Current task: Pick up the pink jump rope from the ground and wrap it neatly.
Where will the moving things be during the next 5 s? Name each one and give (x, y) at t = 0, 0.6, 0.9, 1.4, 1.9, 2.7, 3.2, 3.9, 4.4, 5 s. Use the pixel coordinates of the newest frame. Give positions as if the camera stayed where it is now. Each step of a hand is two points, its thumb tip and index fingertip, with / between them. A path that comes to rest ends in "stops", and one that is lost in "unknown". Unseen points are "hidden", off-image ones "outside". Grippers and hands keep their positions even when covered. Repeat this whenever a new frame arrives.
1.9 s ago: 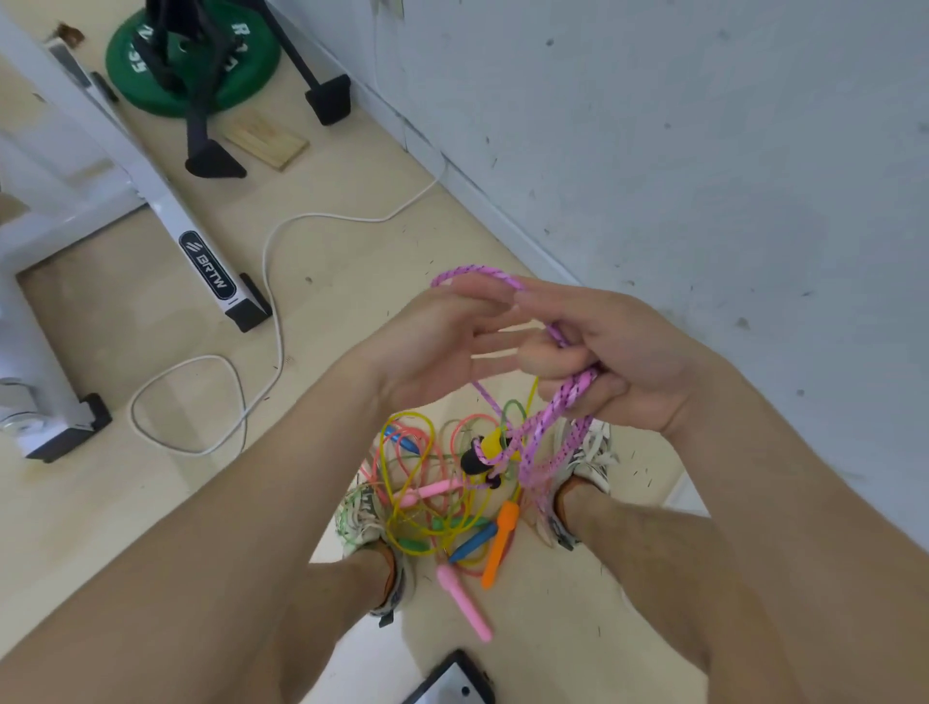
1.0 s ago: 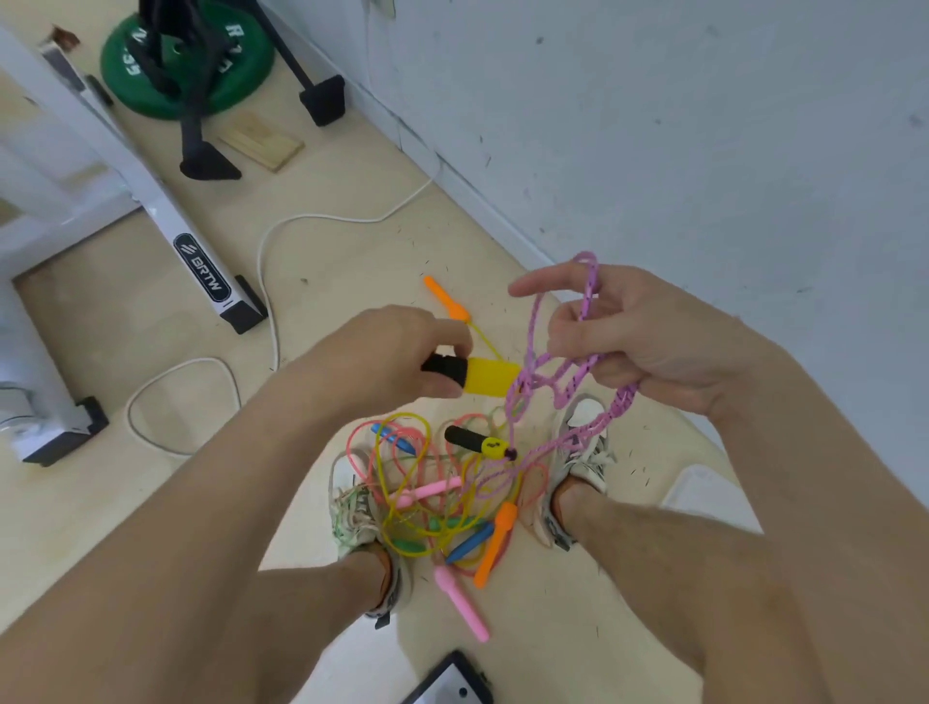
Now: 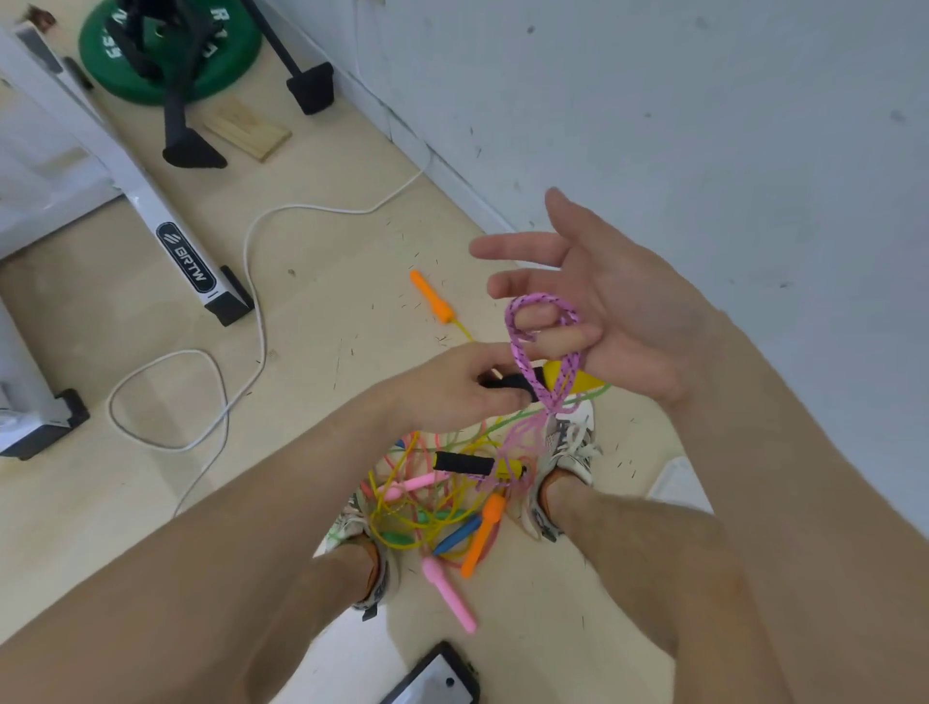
pink jump rope with yellow and black handles: (546, 380) (516, 326) (506, 333) (500, 304) (506, 293) (513, 316) (474, 349) (451, 355) (500, 358) (485, 350)
left hand: (524, 398)/(543, 392) (510, 324)/(478, 360) (486, 335)/(461, 333) (393, 306)/(416, 301) (403, 270)/(414, 256) (351, 220)/(372, 243) (425, 256)/(468, 258) (470, 176)/(499, 107) (427, 390)/(435, 394) (383, 311)/(396, 314)
right hand: (538, 206)/(475, 261) (641, 245)/(632, 178) (506, 370)/(497, 271) (536, 272)/(546, 253) (549, 280)/(549, 280) (611, 310)/(583, 321) (531, 327)/(504, 302) (424, 348)/(438, 378) (552, 197)/(511, 245) (542, 227)/(527, 289)

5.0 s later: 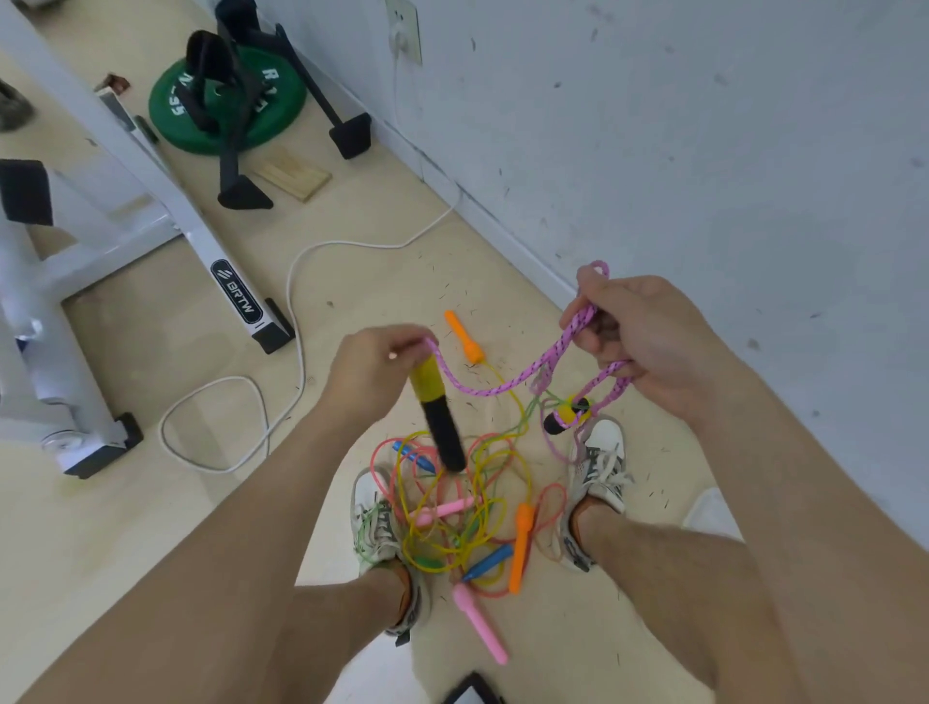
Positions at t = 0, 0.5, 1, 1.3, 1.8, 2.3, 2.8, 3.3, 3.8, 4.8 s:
pink jump rope with yellow and black handles: (523, 380) (529, 379) (543, 404) (553, 420) (535, 420) (586, 479) (807, 587) outside outside outside
left hand: (425, 343)/(438, 345) (486, 313)/(489, 304) (488, 386)/(524, 386) (461, 352)/(475, 356) (390, 321)/(407, 359) (552, 479)/(527, 457) (538, 579)/(541, 516) outside unknown
right hand: (578, 269)/(565, 325) (547, 279)/(540, 335) (564, 289)/(552, 308) (566, 311)/(533, 311) (627, 255)/(614, 216) (802, 222)/(785, 146) unknown

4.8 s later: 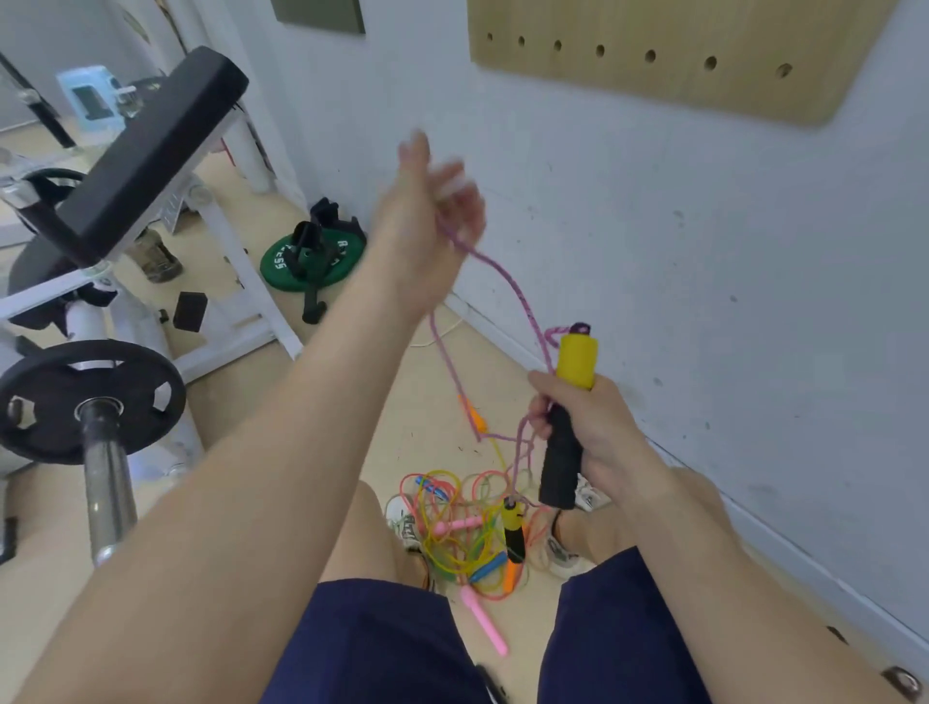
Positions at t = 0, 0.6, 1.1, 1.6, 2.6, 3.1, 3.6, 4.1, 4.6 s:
pink jump rope with yellow and black handles: (563, 406) (565, 313) (532, 470) (543, 467) (510, 464) (509, 441) (506, 432) (510, 464) (506, 469)
green jump rope: hidden hidden (455, 541) (489, 507) (490, 475) (456, 523) (527, 579) stops
left hand: (430, 144)/(473, 174) (506, 471)/(516, 485) (478, 380)/(497, 422) (483, 394)/(492, 406) (490, 453)/(497, 412) (422, 362)/(432, 328) (463, 327)/(472, 319) (434, 351)/(443, 347) (503, 361)/(505, 358)
right hand: (529, 378)/(541, 397) (564, 202)/(573, 218) (487, 445)/(487, 440) (500, 445)/(507, 443) (475, 420)/(476, 432) (523, 420)/(531, 422) (527, 381)/(527, 404) (464, 461)/(474, 424) (471, 437)/(458, 437)

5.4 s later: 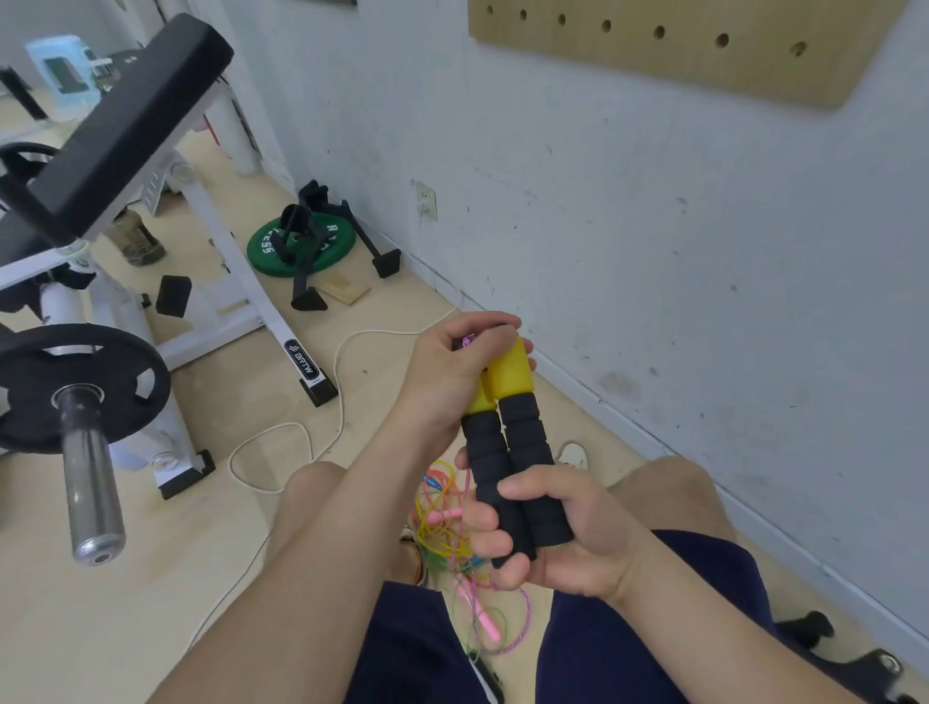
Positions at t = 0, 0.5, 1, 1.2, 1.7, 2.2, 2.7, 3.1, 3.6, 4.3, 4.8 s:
pink jump rope with yellow and black handles: (508, 435) (560, 387) (572, 358) (563, 365) (555, 384) (534, 385) (506, 426) (524, 367) (524, 357) (512, 402) (488, 439)
left hand: (512, 329)/(523, 329) (519, 386)/(493, 412) (506, 413)/(497, 422) (481, 297)/(530, 339) (513, 372)/(517, 372) (521, 384)/(526, 388) (516, 389)/(512, 382) (523, 360)/(494, 373) (518, 403)/(512, 397) (511, 371)/(481, 370) (485, 379)/(459, 407)
right hand: (491, 491)/(459, 468) (525, 431)/(522, 409) (589, 422)/(568, 414) (594, 433)/(542, 424) (535, 427)/(529, 413) (576, 405)/(567, 398) (569, 366)/(535, 369) (560, 385)/(546, 338) (584, 376)/(572, 349) (570, 330)/(555, 348) (521, 370)/(499, 344)

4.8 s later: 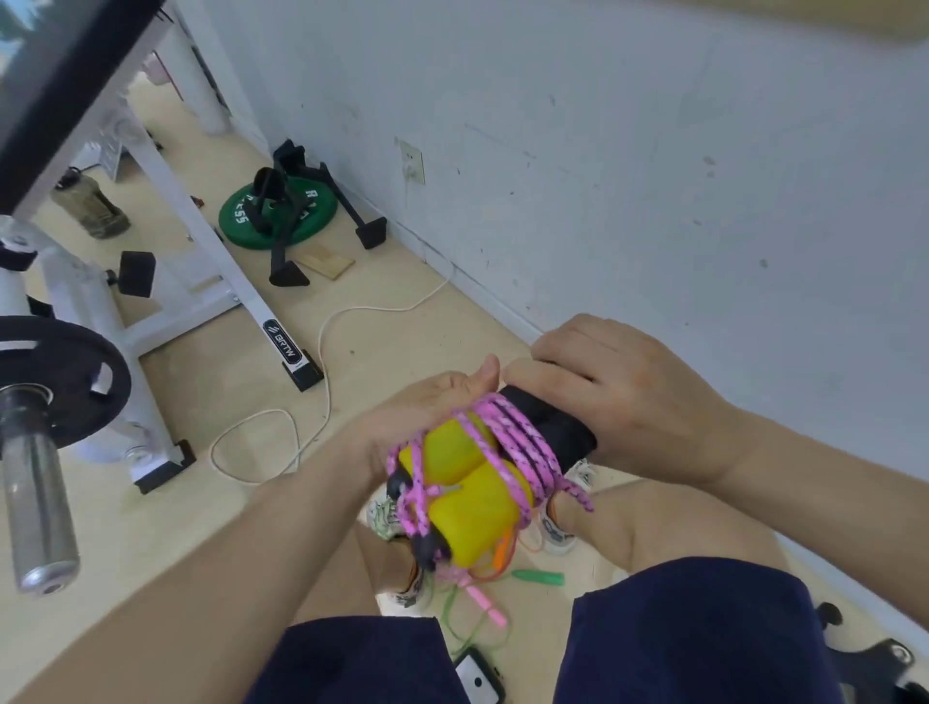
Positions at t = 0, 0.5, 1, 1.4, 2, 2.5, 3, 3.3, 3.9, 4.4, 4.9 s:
pink jump rope with yellow and black handles: (491, 467) (529, 309) (492, 379) (492, 399) (485, 451) (489, 494) (500, 322) (537, 328) (521, 397) (479, 445) (505, 445)
left hand: (485, 387)/(455, 421) (476, 382)/(504, 410) (475, 455)/(465, 453) (518, 344)/(457, 382) (523, 399)/(488, 398) (503, 389)/(486, 427) (466, 394)/(478, 436) (498, 403)/(483, 426) (482, 431)/(496, 417) (520, 416)/(521, 398) (541, 376)/(501, 376)
right hand: (531, 386)/(505, 357) (534, 383)/(544, 364) (578, 394)/(560, 357) (564, 363)/(564, 367) (554, 378)/(542, 382) (505, 389)/(477, 358) (509, 424)/(508, 402) (530, 418)/(530, 398) (556, 392)/(541, 361) (556, 403)/(522, 375) (533, 347)/(515, 319)

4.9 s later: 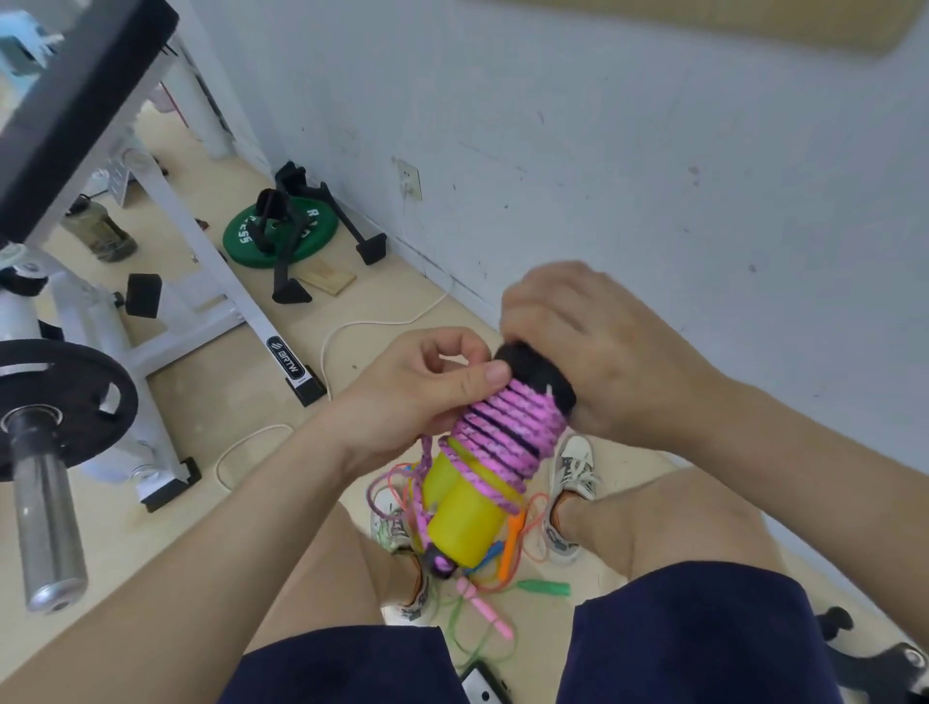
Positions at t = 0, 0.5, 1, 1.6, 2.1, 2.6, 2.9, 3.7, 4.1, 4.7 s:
pink jump rope with yellow and black handles: (493, 450) (527, 406) (520, 507) (527, 424) (562, 366) (565, 344) (538, 357) (546, 369) (522, 458) (479, 392)
left hand: (525, 383)/(489, 384) (504, 376)/(485, 397) (465, 485)/(475, 489) (498, 391)/(509, 388) (508, 444)/(482, 452) (409, 471)/(428, 458) (448, 390)/(451, 378) (481, 385)/(500, 424) (500, 467)/(526, 475) (484, 369)/(480, 399)
right hand: (519, 356)/(500, 328) (492, 433)/(497, 395) (557, 517)/(529, 504) (517, 465)/(478, 354) (554, 393)/(557, 290) (563, 375)/(562, 274) (545, 373)/(529, 271) (536, 409)/(522, 287) (513, 506)/(445, 368) (471, 414)/(459, 387)

